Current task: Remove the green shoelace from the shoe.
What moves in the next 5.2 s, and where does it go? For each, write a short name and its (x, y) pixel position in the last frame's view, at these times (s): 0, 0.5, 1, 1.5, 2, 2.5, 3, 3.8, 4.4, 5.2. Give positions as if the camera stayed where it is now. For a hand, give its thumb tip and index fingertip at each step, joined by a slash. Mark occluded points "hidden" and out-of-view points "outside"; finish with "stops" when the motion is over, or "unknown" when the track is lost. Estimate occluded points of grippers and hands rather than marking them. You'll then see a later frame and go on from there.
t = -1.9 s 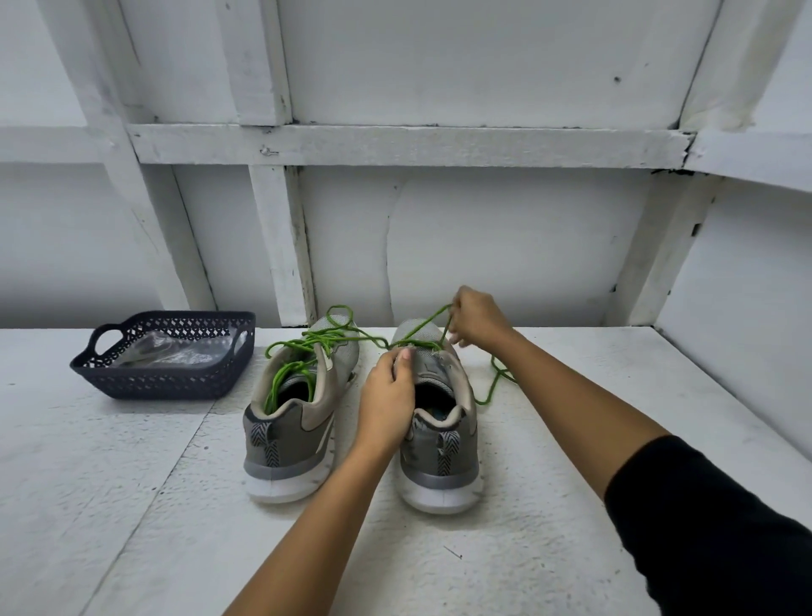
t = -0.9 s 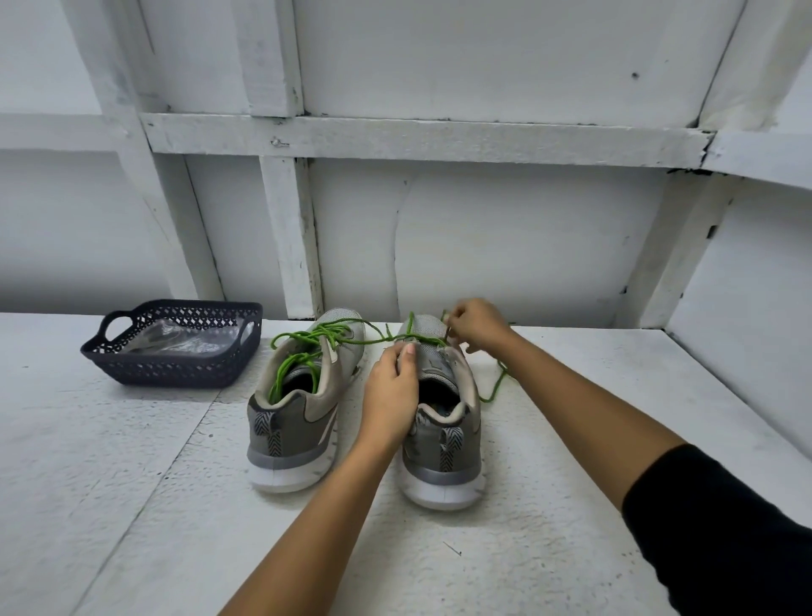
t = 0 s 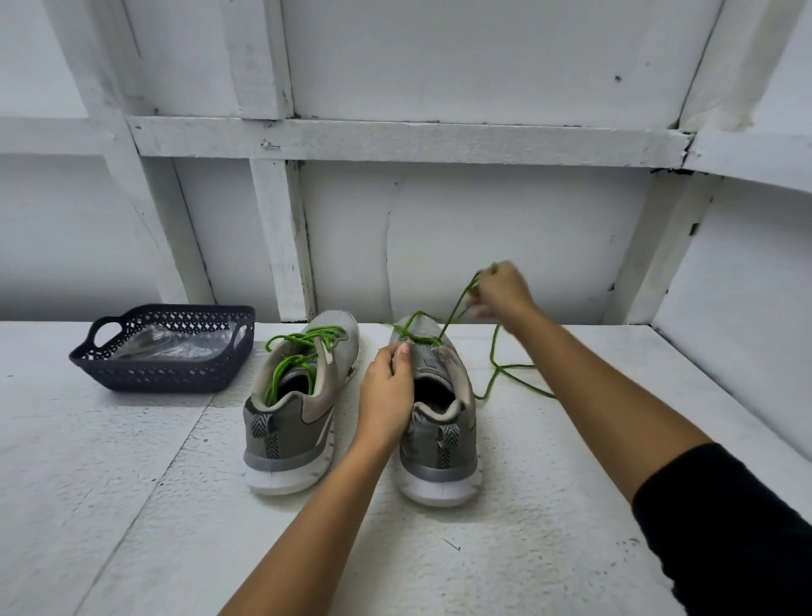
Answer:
green shoelace: (467, 295) (436, 337) (480, 331) (468, 347) (512, 350) (493, 347) (425, 336) (406, 327) (436, 342) (431, 342)
left hand: (401, 342)/(407, 342) (401, 343)/(407, 344) (401, 343)/(407, 341) (402, 342)/(408, 342) (392, 315)/(393, 336) (396, 317)/(403, 327) (416, 263)/(401, 294) (395, 269)/(395, 273) (401, 332)/(406, 334) (384, 335)/(380, 347)
right hand: (486, 271)/(479, 273) (433, 339)/(450, 350) (527, 271)/(516, 286) (466, 312)/(464, 322) (458, 338)/(453, 362) (451, 346)/(440, 364) (450, 347)/(438, 365) (450, 347)/(443, 377) (451, 349)/(441, 375) (450, 349)/(449, 378)

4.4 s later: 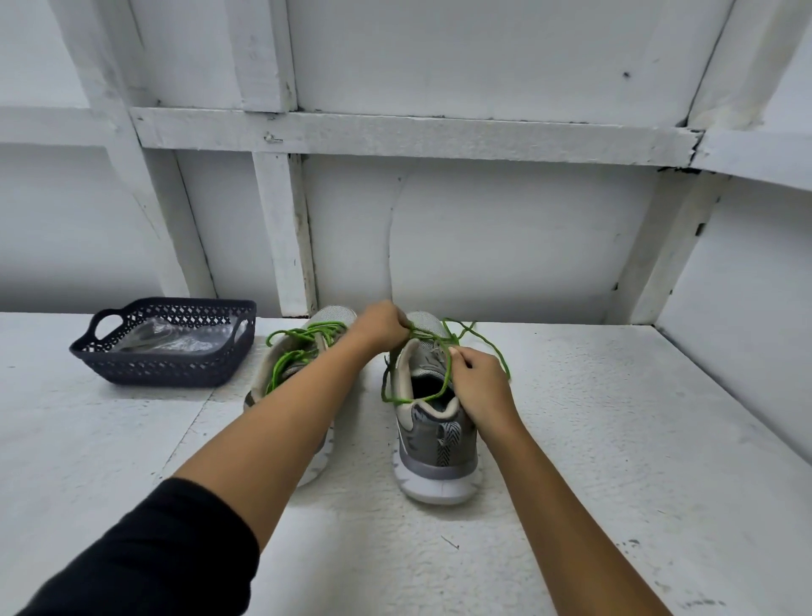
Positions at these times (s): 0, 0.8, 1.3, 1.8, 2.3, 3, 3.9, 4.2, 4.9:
green shoelace: (438, 339) (432, 339) (421, 319) (433, 317) (449, 322) (445, 319) (451, 339) (419, 283) (388, 277)
left hand: (402, 329)/(408, 331) (385, 331)/(381, 344) (396, 250)/(397, 262) (404, 278)/(401, 288) (397, 249)/(409, 268) (418, 242)/(412, 274) (397, 271)/(433, 253) (413, 297)/(455, 284) (392, 272)/(423, 248)
right hand: (452, 347)/(442, 372) (452, 347)/(450, 375) (454, 345)/(444, 370) (434, 288)/(432, 300) (478, 230)/(476, 235) (427, 246)/(416, 259) (411, 279)/(417, 305) (440, 200)/(438, 219) (394, 311)/(393, 340)

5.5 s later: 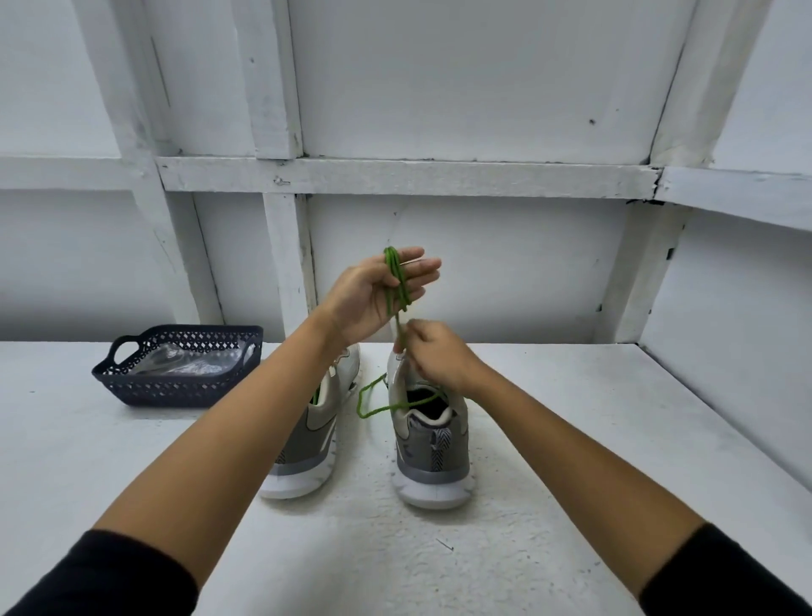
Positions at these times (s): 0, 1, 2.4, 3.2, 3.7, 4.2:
green shoelace: (397, 286) (378, 295) (380, 323) (360, 305) (381, 287) (389, 326)
left hand: (397, 286)/(425, 260) (375, 260)/(400, 265) (388, 292)/(415, 314) (367, 277)/(394, 287) (376, 251)/(408, 255) (395, 294)/(419, 317)
right hand: (403, 326)/(400, 352) (387, 322)/(390, 351) (403, 302)/(418, 315) (377, 318)/(378, 333) (395, 312)/(393, 329) (410, 248)/(416, 269)

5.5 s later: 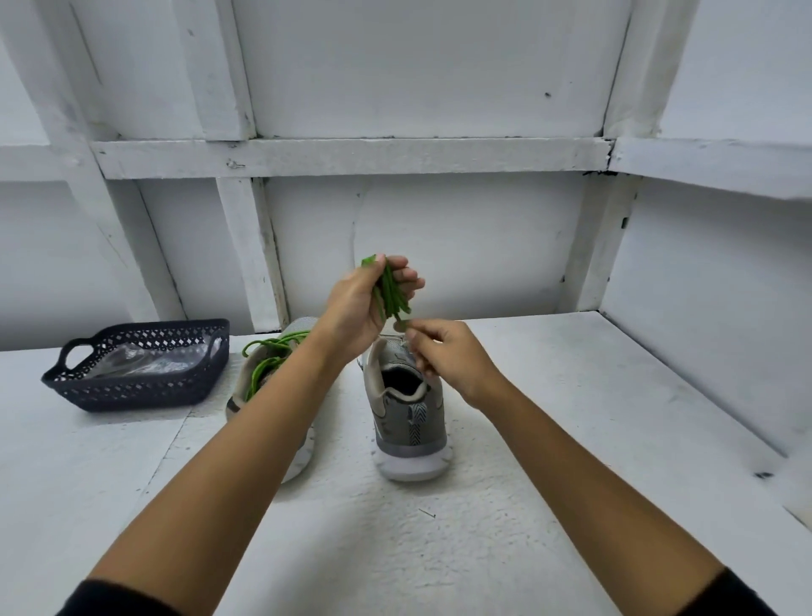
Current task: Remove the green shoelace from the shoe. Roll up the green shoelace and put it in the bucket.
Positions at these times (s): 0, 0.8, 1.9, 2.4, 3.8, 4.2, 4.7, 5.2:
green shoelace: (390, 292) (482, 366) (585, 428) (583, 421) stops
green shoelace: (273, 353) (273, 353) (273, 353) (273, 353) (262, 347) (246, 340) (257, 337) (269, 341)
left hand: (383, 256)/(406, 265) (515, 324)/(514, 365) (570, 387)/(574, 398) (567, 347)/(557, 340) (266, 345)/(259, 356) (191, 301)/(192, 316) (197, 317)/(203, 331) (260, 349)/(265, 343)
right hand: (408, 330)/(392, 332) (495, 349)/(479, 312) (580, 396)/(587, 401) (594, 358)/(580, 365) (289, 356)/(290, 349) (296, 339)/(294, 344) (344, 291)/(332, 293) (296, 367)/(286, 352)

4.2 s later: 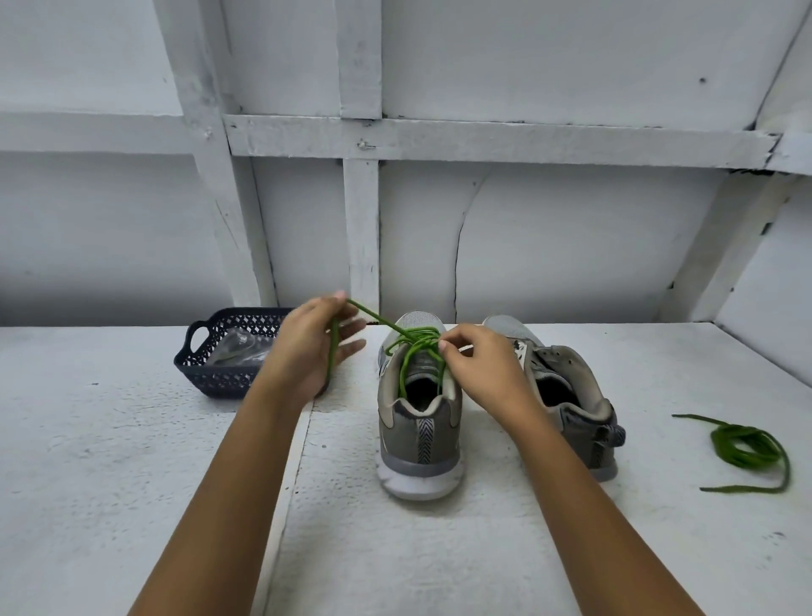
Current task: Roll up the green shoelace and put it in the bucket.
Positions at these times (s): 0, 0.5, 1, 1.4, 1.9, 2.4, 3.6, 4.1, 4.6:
green shoelace: (412, 339) (421, 338) (426, 341) (419, 337) (417, 340) (419, 340) (427, 353) stops
left hand: (344, 292)/(350, 309) (351, 310)/(358, 325) (405, 347)/(409, 341) (336, 300)/(340, 302) (333, 338)/(344, 322) (401, 361)/(385, 385) (399, 378)/(401, 401) (399, 377)/(404, 399) (402, 371)/(404, 400)
right hand: (442, 338)/(436, 343) (504, 290)/(497, 293) (436, 368)/(420, 350) (468, 320)/(465, 325) (491, 312)/(484, 338) (449, 346)/(441, 350) (451, 356)/(460, 375) stops

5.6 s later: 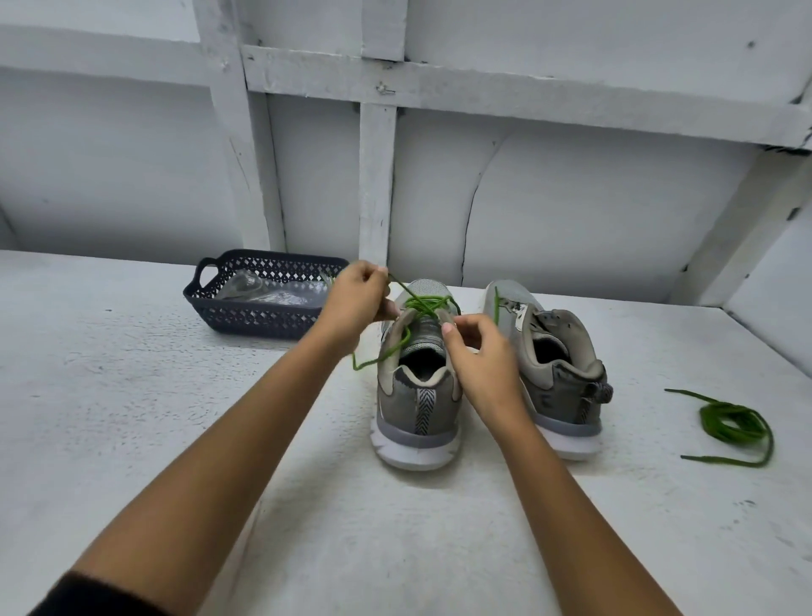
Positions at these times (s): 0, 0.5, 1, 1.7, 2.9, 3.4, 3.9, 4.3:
left hand: (380, 267)/(388, 280) (394, 312)/(392, 324) (343, 277)/(344, 268) (366, 287)/(370, 275) (411, 307)/(406, 305) (407, 336)/(410, 325) (409, 334)/(409, 313) (413, 328)/(407, 321)
right hand: (446, 325)/(447, 324) (449, 324)/(450, 327) (449, 326)/(450, 329) (447, 326)/(450, 328) (440, 304)/(439, 319) (446, 308)/(445, 318) (436, 300)/(449, 321) (441, 298)/(450, 317)

